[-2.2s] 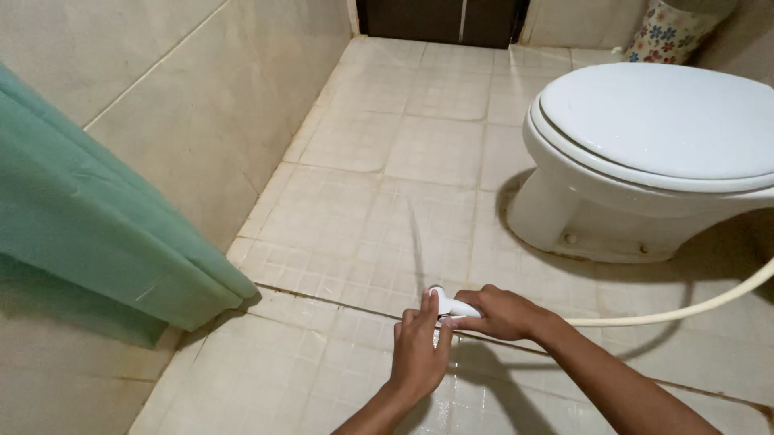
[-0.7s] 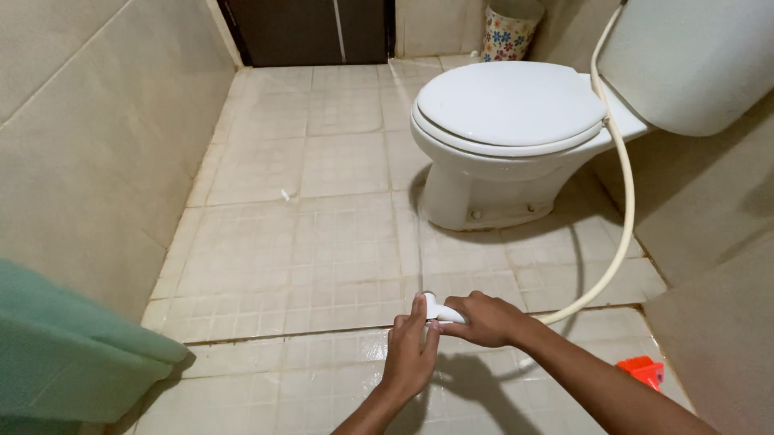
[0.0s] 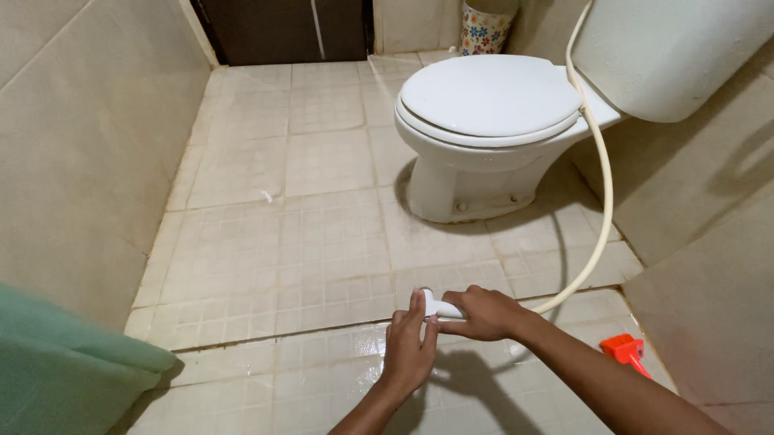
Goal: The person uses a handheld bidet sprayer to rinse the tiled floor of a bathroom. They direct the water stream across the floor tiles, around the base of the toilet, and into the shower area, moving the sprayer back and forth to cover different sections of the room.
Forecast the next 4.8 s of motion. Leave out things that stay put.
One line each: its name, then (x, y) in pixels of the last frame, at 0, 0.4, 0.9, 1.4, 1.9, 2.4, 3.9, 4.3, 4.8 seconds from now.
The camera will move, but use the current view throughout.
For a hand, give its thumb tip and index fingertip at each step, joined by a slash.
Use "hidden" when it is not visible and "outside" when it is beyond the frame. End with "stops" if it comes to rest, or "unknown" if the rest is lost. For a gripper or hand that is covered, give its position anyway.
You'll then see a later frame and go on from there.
white handheld bidet sprayer with hose: (441, 308) (438, 312) (435, 314) (439, 325) (436, 334) (425, 359) (408, 354) stops
left hand: (436, 321)/(419, 292) (432, 324)/(418, 299) (432, 325)/(413, 302) (441, 344)/(414, 320) (437, 358)/(408, 332) (428, 382)/(396, 361) (431, 391)/(387, 365) stops
right hand: (436, 327)/(451, 315) (434, 331)/(446, 317) (437, 329)/(441, 318) (447, 342)/(446, 325) (445, 357)/(439, 336) (443, 383)/(432, 361) (422, 379)/(413, 355) (415, 377)/(407, 356) (420, 379)/(415, 356)

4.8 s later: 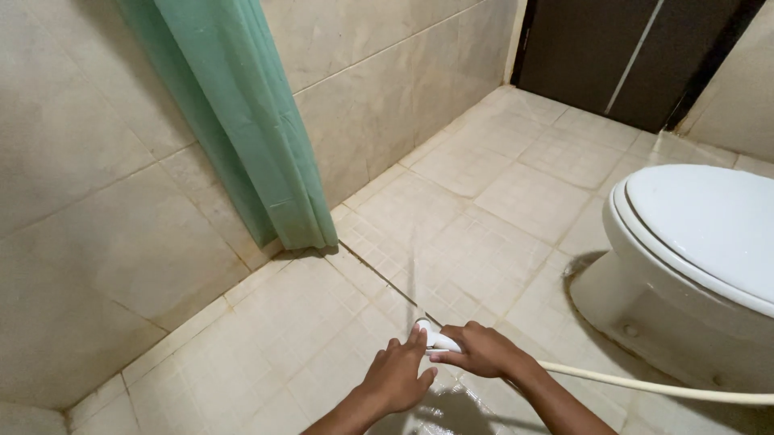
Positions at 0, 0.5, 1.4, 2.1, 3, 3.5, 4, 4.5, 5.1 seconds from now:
white handheld bidet sprayer with hose: (439, 340) (439, 344) (446, 347) (443, 343) (448, 335) (454, 336) (456, 339) (476, 350) (550, 417)
left hand: (432, 373)/(418, 330) (436, 376)/(419, 336) (446, 379)/(429, 340) (442, 371)/(426, 340) (444, 371)/(432, 329) (448, 373)/(438, 332) (450, 367)/(441, 330) (463, 373)/(463, 337) (534, 431)/(545, 397)
right hand: (432, 360)/(445, 350) (438, 364)/(445, 352) (447, 367)/(456, 352) (436, 360)/(449, 353) (440, 354)/(457, 346) (445, 355)/(461, 348) (446, 353)/(464, 351) (461, 360)/(482, 365) (534, 425)/(555, 429)

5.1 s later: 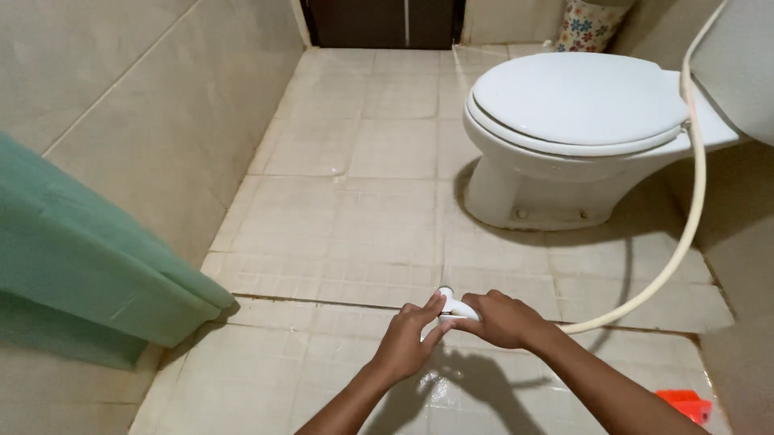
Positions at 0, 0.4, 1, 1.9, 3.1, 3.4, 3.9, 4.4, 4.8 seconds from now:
white handheld bidet sprayer with hose: (457, 308) (521, 330) (569, 336) (598, 342) (595, 321) (592, 319) (588, 317) stops
left hand: (451, 328)/(446, 296) (503, 343)/(509, 314) (561, 342)/(555, 317) (595, 342)/(588, 320) (592, 319)/(582, 297) (590, 316)/(580, 295) (585, 316)/(574, 297) stops
right hand: (449, 324)/(465, 314) (506, 344)/(521, 343) (560, 348)/(576, 349) (590, 347)/(599, 356) (590, 325)/(593, 335) (585, 324)/(588, 332) (581, 325)/(591, 332) stops

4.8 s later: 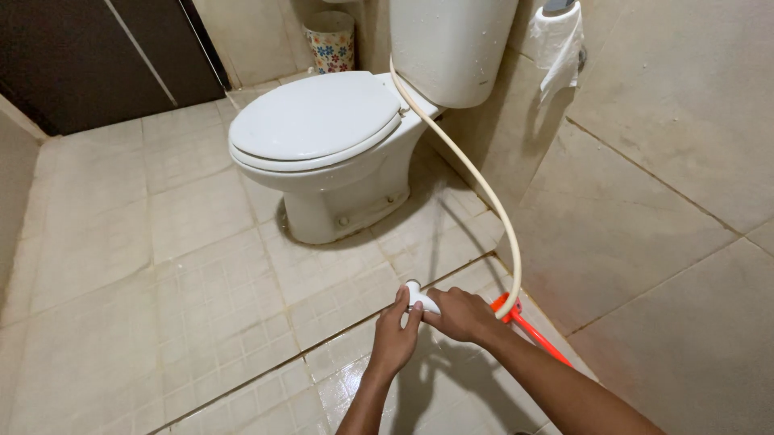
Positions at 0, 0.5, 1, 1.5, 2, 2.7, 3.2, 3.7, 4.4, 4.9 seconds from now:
white handheld bidet sprayer with hose: (422, 300) (422, 299) (423, 299) (426, 300) (436, 297) (427, 288) (431, 286) (429, 288) (430, 286) (428, 281)
left hand: (419, 305)/(407, 288) (417, 302)/(408, 286) (416, 302)/(407, 284) (417, 300)/(411, 286) (426, 295)/(419, 277) (417, 287)/(409, 266) (420, 287)/(413, 270) (420, 291)/(412, 273) (426, 289)/(414, 270) (425, 285)/(412, 265)
right hand: (419, 314)/(434, 304) (419, 312)/(431, 304) (417, 313)/(431, 303) (418, 311)/(434, 311) (427, 317)/(436, 298) (420, 304)/(426, 286) (424, 302)/(430, 286) (424, 303)/(432, 288) (429, 297)/(435, 291) (425, 292)/(430, 285)

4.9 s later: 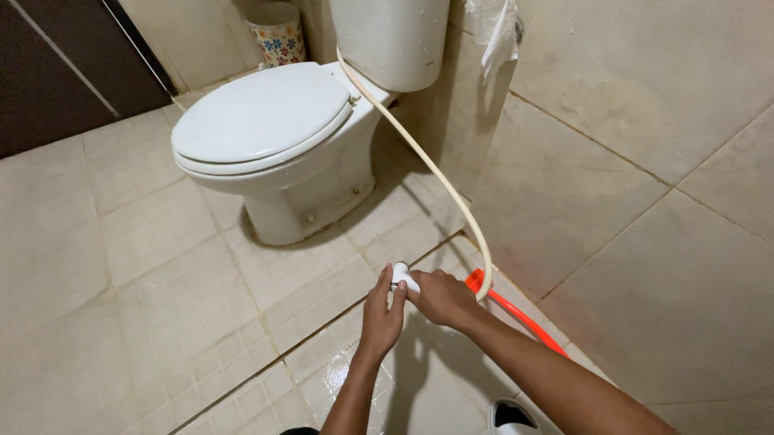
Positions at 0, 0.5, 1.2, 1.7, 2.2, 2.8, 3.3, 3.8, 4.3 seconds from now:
white handheld bidet sprayer with hose: (406, 279) (403, 282) (385, 307) (380, 322) (361, 337) (301, 355) (262, 365) (264, 368) (255, 384)
left hand: (403, 283)/(390, 264) (394, 283)/(385, 267) (377, 310)/(368, 294) (375, 320)/(367, 312) (358, 339)/(346, 331) (296, 354)/(290, 358) (256, 370)/(241, 363) (264, 375)/(242, 369) (261, 391)/(231, 391)
right hand: (404, 290)/(409, 282) (395, 295)/(404, 286) (381, 322)/(395, 307) (375, 335)/(385, 321) (357, 351)/(365, 339) (299, 369)/(309, 356) (262, 382)/(273, 364) (266, 384)/(276, 368) (264, 393)/(258, 379)

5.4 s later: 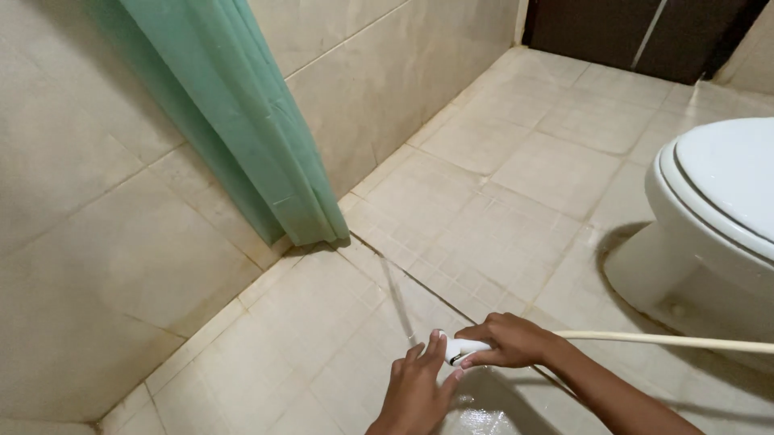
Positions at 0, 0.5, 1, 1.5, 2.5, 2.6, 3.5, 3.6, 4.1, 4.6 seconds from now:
white handheld bidet sprayer with hose: (461, 348) (462, 331) (457, 331) (458, 326) (469, 318) (475, 316) (540, 350) (545, 357) (572, 394) (590, 427)
left hand: (457, 377)/(440, 337) (460, 362)/(438, 321) (463, 361)/(437, 324) (466, 356)/(441, 316) (468, 345)/(449, 301) (474, 344)/(457, 300) (528, 352)/(531, 328) (532, 359)/(538, 335) (559, 385)/(568, 366) (577, 415)/(586, 395)
right hand: (464, 367)/(458, 349) (462, 350)/(452, 329) (459, 353)/(453, 331) (459, 347)/(456, 325) (460, 339)/(471, 308) (466, 339)/(477, 309) (527, 365)/(537, 352) (533, 371)/(540, 359) (553, 399)/(569, 400) (572, 430)/(585, 430)

